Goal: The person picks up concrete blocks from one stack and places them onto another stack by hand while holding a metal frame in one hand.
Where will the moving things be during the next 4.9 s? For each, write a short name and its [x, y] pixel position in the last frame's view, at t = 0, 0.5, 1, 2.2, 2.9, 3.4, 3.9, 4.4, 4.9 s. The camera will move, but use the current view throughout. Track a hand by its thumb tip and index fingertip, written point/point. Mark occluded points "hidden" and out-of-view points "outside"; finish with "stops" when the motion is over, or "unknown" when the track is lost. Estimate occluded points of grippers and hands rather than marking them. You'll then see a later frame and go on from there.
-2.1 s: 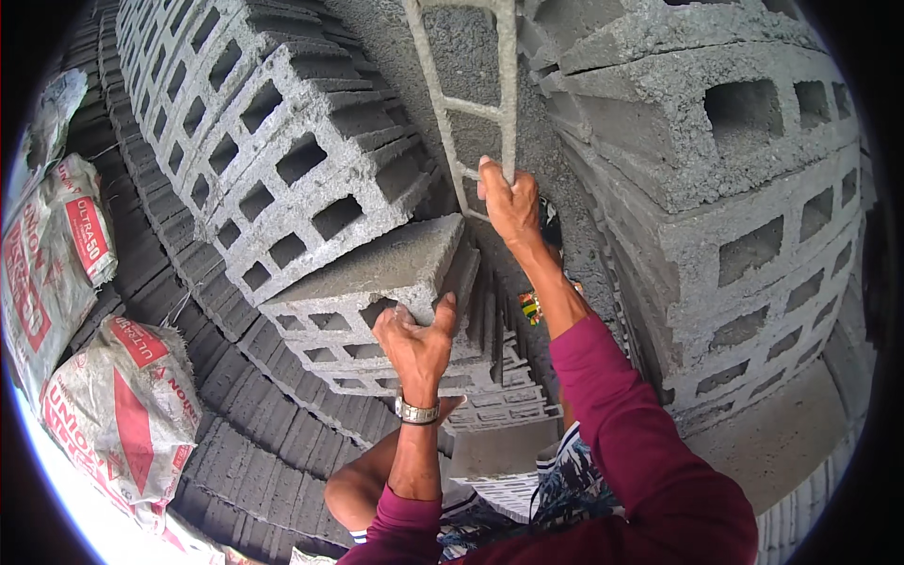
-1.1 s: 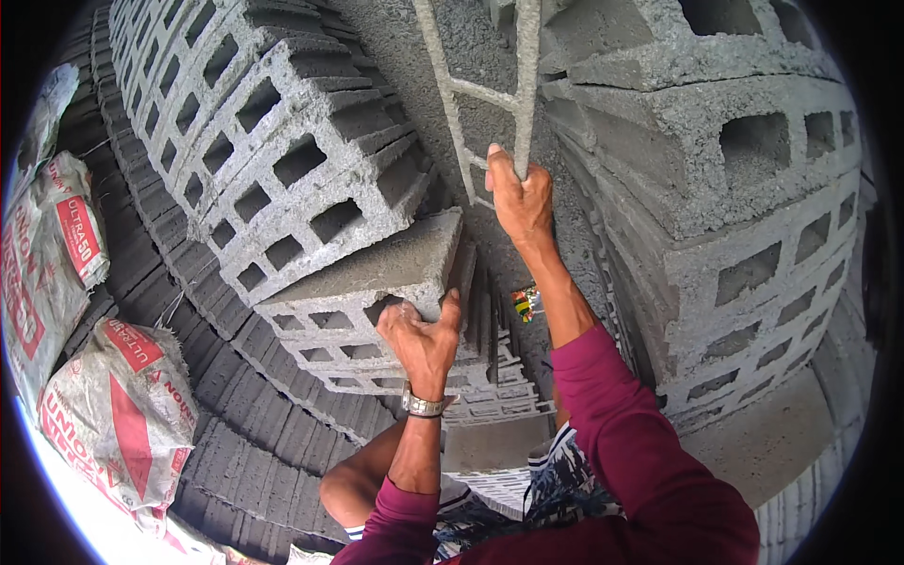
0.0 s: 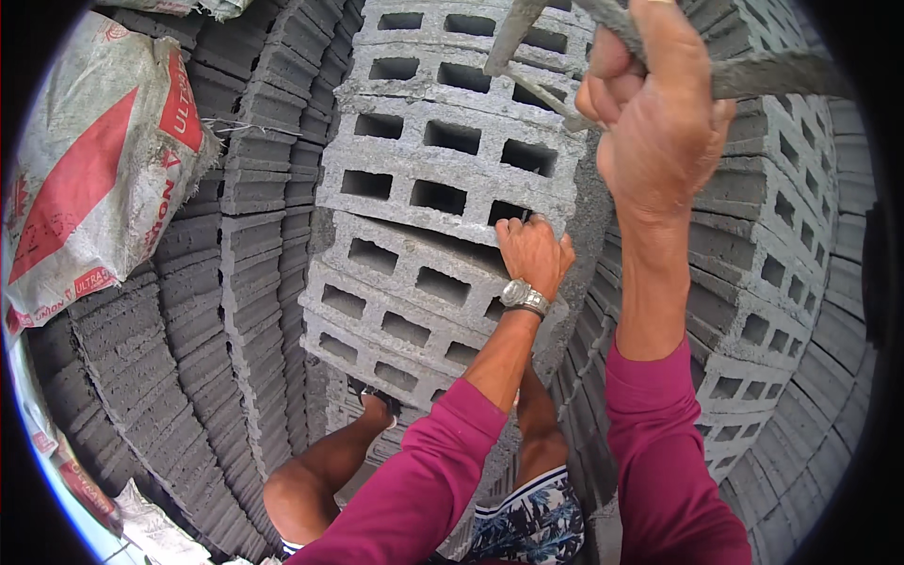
ladder-shaped metal frame: [607, 35] [689, 95] [656, 163] [534, 57] [496, 94] stops
gray three-hole concrete block: [395, 376] [395, 376] [395, 376] [395, 376] [402, 372] [392, 365] [419, 487] outside [679, 537]
gray three-hole concrete block: [438, 196] [437, 197] [453, 211] [431, 201] [441, 200] stops
left hand: [565, 235]/[540, 235] [562, 240]/[535, 240] [524, 253]/[493, 262] [539, 244]/[503, 240] [334, 333]/[322, 310] [320, 332]/[311, 329] [304, 481]/[295, 473] outside [617, 560]/outside
right hand: [603, 41]/[575, 65] [631, 132]/[616, 172] [658, 211]/[635, 231] [605, 158]/[608, 173] [418, 407]/[446, 403] [408, 371]/[431, 385] [446, 491]/[470, 492] outside [685, 547]/[696, 540]

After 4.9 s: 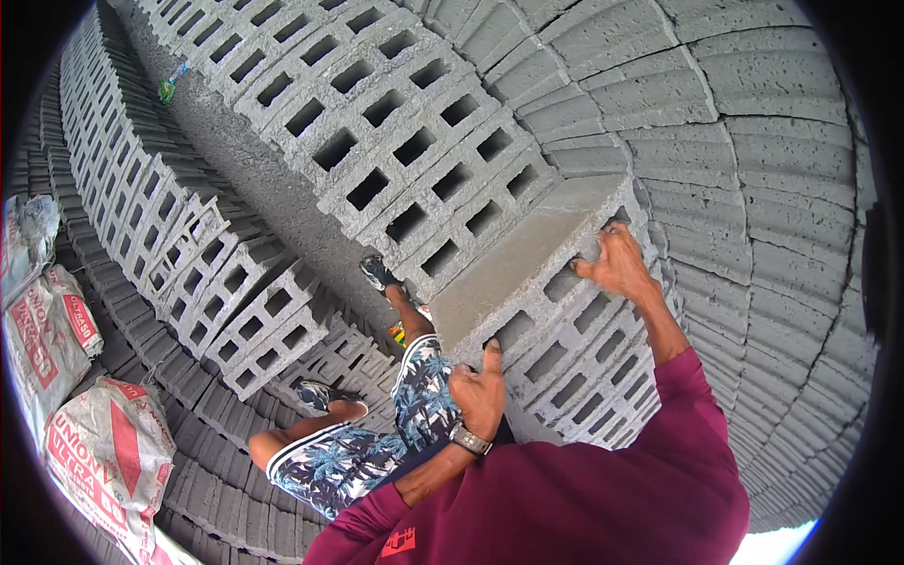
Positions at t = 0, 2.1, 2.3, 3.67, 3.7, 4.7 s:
gray three-hole concrete block: [537, 275] [597, 252] stops
gray three-hole concrete block: [270, 357] [334, 389] [395, 318] [522, 228] stops
gray three-hole concrete block: [251, 326] [251, 326] [251, 326] [251, 326] [251, 326] [271, 364]
left hand: [492, 346]/[483, 378] [302, 472]/[290, 463] [345, 413]/[337, 403] [227, 363]/[226, 365] [225, 362]/[223, 366] [248, 425]/[250, 429]
right hand: [579, 269]/[599, 248] [354, 393]/[375, 369] [435, 320]/[466, 288] [270, 325]/[285, 309] [268, 329]/[284, 311] [289, 356]/[306, 345]

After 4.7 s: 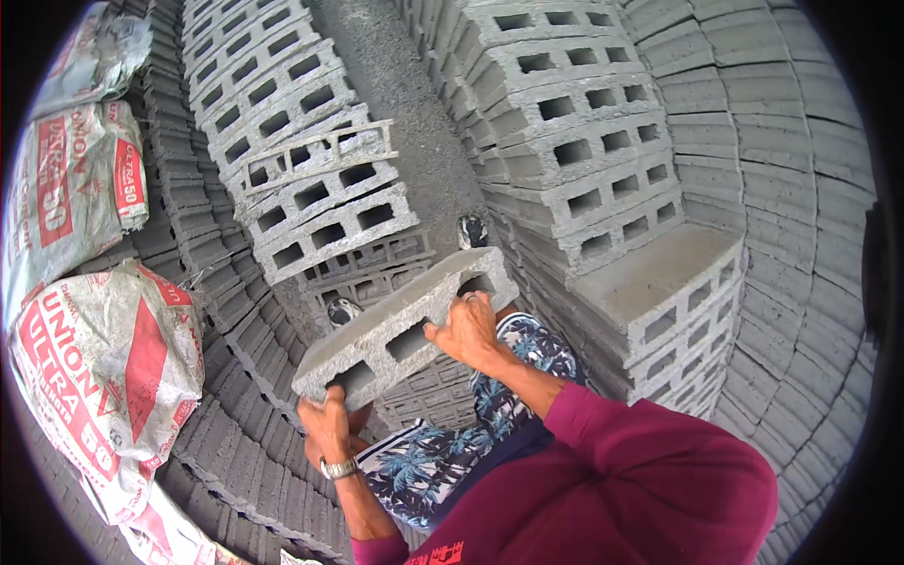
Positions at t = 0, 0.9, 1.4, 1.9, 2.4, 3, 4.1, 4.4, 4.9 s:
gray three-hole concrete block: [404, 329] [670, 243] [673, 246] [673, 246] [673, 246] [673, 246] [673, 246] [673, 246] hidden
gray three-hole concrete block: [331, 234] [331, 234] [331, 234] [337, 239] [350, 244] [439, 280] [641, 200] [652, 192] [636, 175]
left hand: [335, 388]/[328, 392] [611, 287]/[590, 310] [546, 298]/[519, 282] [287, 264]/[266, 274] [295, 280]/[286, 293] [334, 377]/[328, 405] [615, 234]/[592, 258] [616, 249]/[575, 238] [335, 218]/[326, 216]
right hand: [428, 327]/[451, 320] [693, 243]/[704, 242] [710, 224]/[722, 213] [353, 236]/[379, 227] [366, 235]/[387, 233] [479, 272]/[508, 257] [685, 194]/[697, 192] [702, 175]/[718, 166] [354, 171]/[349, 154]

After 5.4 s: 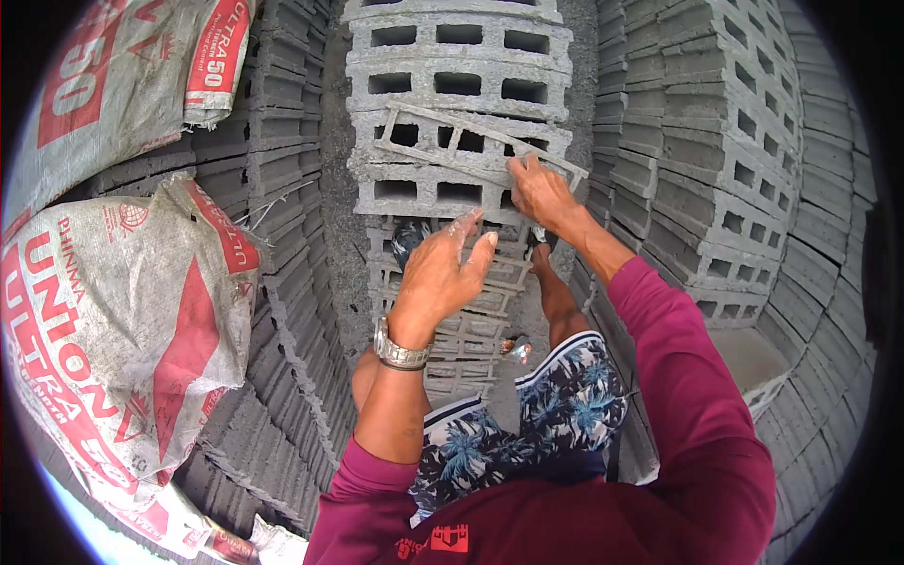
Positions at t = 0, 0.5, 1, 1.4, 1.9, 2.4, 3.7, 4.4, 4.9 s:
ladder-shaped metal frame: [480, 147] [487, 153] [610, 80] [621, 109] [621, 125] [594, 131] [625, 110] [561, 95] [563, 94]
gray three-hole concrete block: [458, 194] [458, 194] [463, 199] [443, 202] [453, 210] [458, 210] [507, 191] stops
gray three-hole concrete block: [460, 140] [460, 140] [460, 140] [460, 140] [460, 140] [460, 140] [453, 147] [475, 153] [464, 154]
left hand: [492, 252]/[474, 229] [521, 266]/[505, 247] [552, 219]/[521, 207] [536, 209]/[508, 220] [524, 238]/[487, 253] [523, 243]/[482, 252] [549, 163]/[514, 163] [539, 185]/[515, 196] [537, 188]/[503, 200]
right hand: [519, 205]/[514, 182] [526, 188]/[522, 164] [629, 132]/[620, 151] [622, 147]/[605, 164] [609, 153]/[590, 170] [591, 158]/[573, 171] [625, 137]/[602, 150] [578, 134]/[569, 147] [579, 129]/[572, 141]

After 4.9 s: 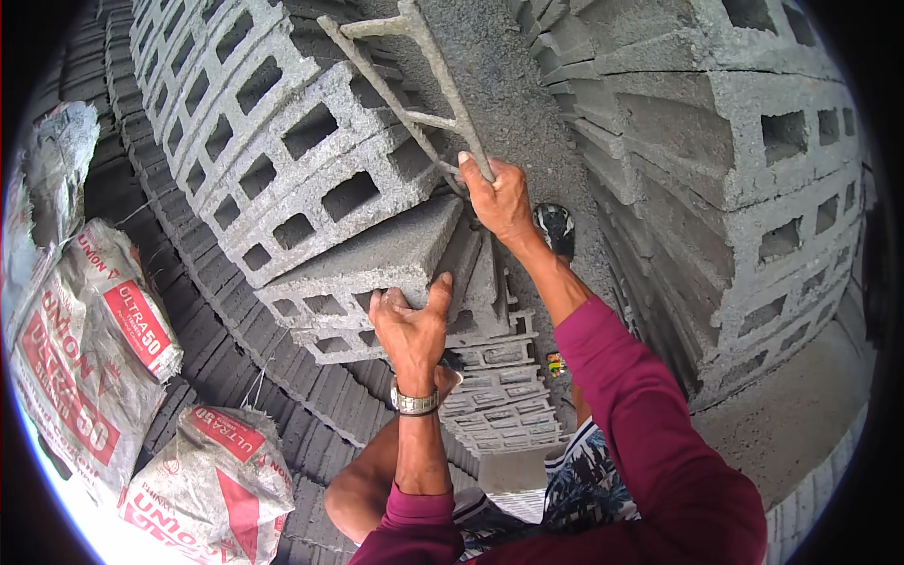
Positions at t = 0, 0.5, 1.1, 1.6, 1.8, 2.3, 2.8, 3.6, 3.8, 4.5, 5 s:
ladder-shaped metal frame: [424, 116] [518, 79] [504, 65] outside [420, 31] [423, 58] [405, 54] [435, 20] [485, 39] [443, 3] [384, 0]
left hand: [444, 280]/[415, 309] [461, 251]/[421, 270] [410, 180]/[388, 214] [390, 207]/[364, 249] [395, 205]/[369, 249] [395, 203]/[372, 244] [390, 205]/[365, 242] [406, 191]/[379, 226] [364, 169]/[336, 182] [355, 132]/[332, 162] [348, 135]/[319, 174]
right hand: [466, 159]/[472, 175] [513, 130]/[506, 150] [509, 103]/[500, 127] [479, 34]/[471, 78] [442, 73]/[440, 101] [445, 95]/[445, 119] [436, 91]/[440, 116] [467, 67]/[471, 93] [500, 86]/[498, 109] [468, 60]/[467, 88] [415, 37]/[414, 63]

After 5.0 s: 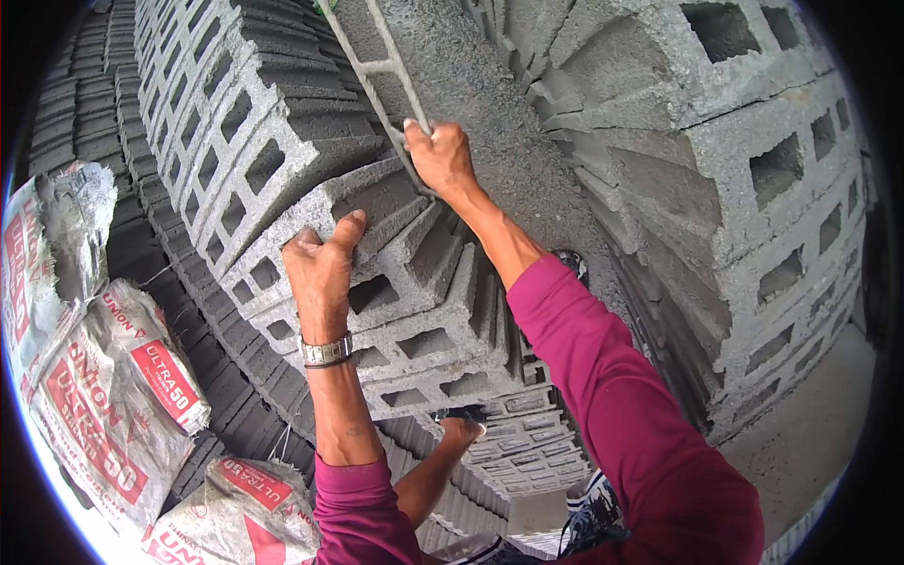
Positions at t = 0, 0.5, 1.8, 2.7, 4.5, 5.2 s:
ladder-shaped metal frame: [376, 66] [384, 36] [256, 200] stops
gray three-hole concrete block: [405, 397] [405, 397] [427, 370] [438, 466] hidden hidden
left hand: [352, 218]/[328, 256] [348, 221]/[325, 260] [357, 401]/[348, 387] [368, 501]/[366, 502] [764, 499]/[730, 506] [374, 418]/[357, 400]
right hand: [404, 112]/[408, 136] [399, 95]/[398, 119] [446, 409]/[470, 386] [482, 461]/[516, 452] unknown

